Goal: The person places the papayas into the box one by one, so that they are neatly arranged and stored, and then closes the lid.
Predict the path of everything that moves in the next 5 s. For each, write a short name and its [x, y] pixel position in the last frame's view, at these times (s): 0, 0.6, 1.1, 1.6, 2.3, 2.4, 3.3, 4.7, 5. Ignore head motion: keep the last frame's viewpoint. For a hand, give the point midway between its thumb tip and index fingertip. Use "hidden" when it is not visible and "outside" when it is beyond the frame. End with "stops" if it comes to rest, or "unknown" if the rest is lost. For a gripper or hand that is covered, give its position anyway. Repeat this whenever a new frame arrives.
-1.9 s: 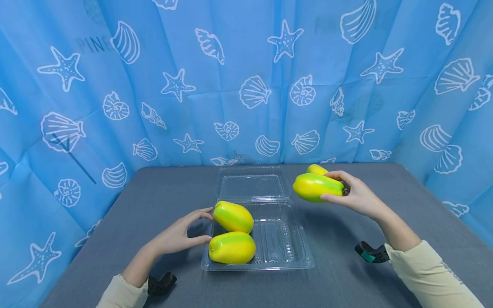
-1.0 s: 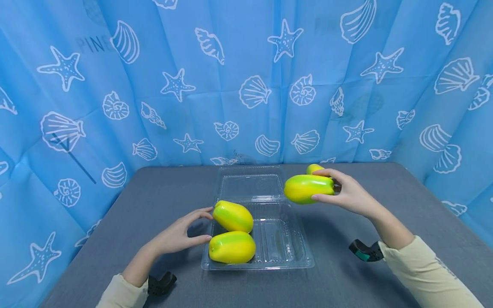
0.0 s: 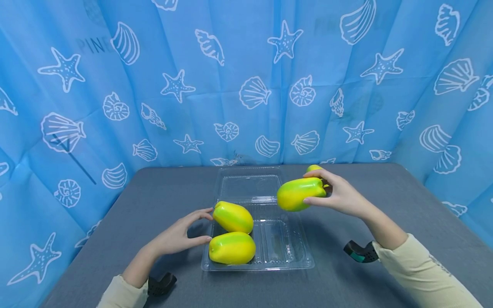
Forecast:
yellow-green papaya: [300, 194] [294, 197] [290, 198] [283, 201] [279, 204] [278, 205] [277, 210] [273, 214] [272, 215]
right hand: [309, 189] [302, 191] [298, 192] [290, 195] [282, 197] [282, 197] [277, 203] [269, 210] [266, 210]

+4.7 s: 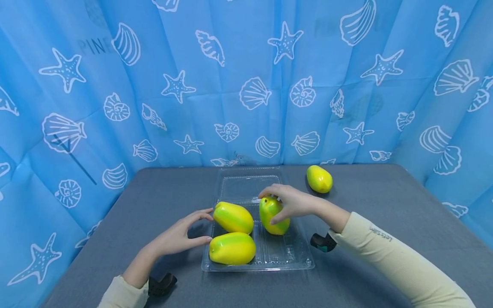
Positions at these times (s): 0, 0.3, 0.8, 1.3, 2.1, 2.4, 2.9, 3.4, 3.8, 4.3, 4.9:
right hand: [270, 210] [267, 210] [264, 212] [264, 214] [264, 213] [263, 212] [265, 208] [275, 198] [285, 190] [305, 175] [323, 169]

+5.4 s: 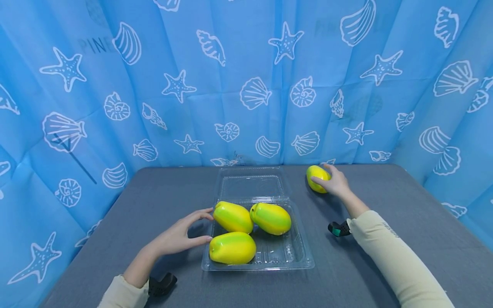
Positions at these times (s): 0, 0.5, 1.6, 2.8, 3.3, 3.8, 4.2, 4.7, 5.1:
yellow-green papaya: [318, 179] [319, 179] [321, 175] [320, 172] [316, 172] [310, 173] [310, 174] [304, 178] [300, 182]
right hand: [324, 171] [325, 173] [329, 168] [327, 166] [324, 166] [319, 168] [318, 169] [312, 175] [309, 179]

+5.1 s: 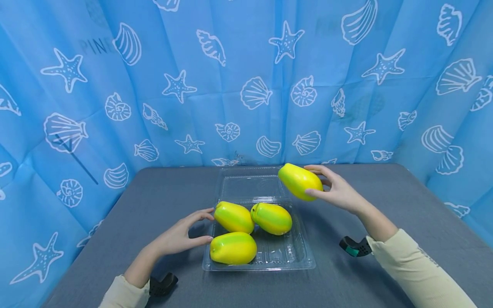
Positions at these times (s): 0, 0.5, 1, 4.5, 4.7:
yellow-green papaya: [300, 182] [296, 187] [291, 194] [278, 236] [278, 237]
right hand: [310, 179] [305, 184] [301, 191] [292, 232] [291, 234]

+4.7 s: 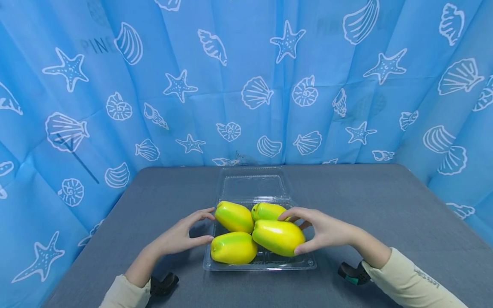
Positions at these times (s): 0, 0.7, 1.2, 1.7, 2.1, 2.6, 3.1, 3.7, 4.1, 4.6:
right hand: [292, 234] [291, 236] [291, 237] [291, 239] [291, 241] [291, 242] [290, 243] [290, 241] [292, 220] [299, 196]

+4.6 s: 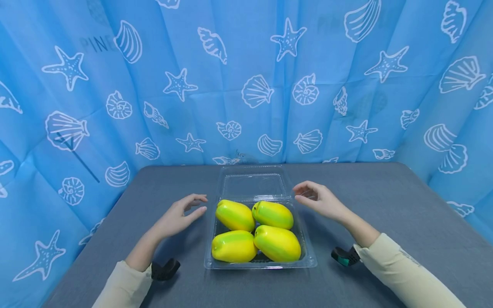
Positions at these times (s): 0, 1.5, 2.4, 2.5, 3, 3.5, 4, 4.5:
clear plastic box with hinged lid: [257, 218] [257, 218] [257, 213] [257, 213] [257, 211] [257, 209] stops
left hand: [213, 205] [221, 193] [219, 189] [218, 188] [218, 185] [219, 183] [218, 179] [217, 179]
right hand: [300, 195] [295, 188] [296, 185] [296, 185] [297, 184] [297, 183] [300, 178] [300, 176]

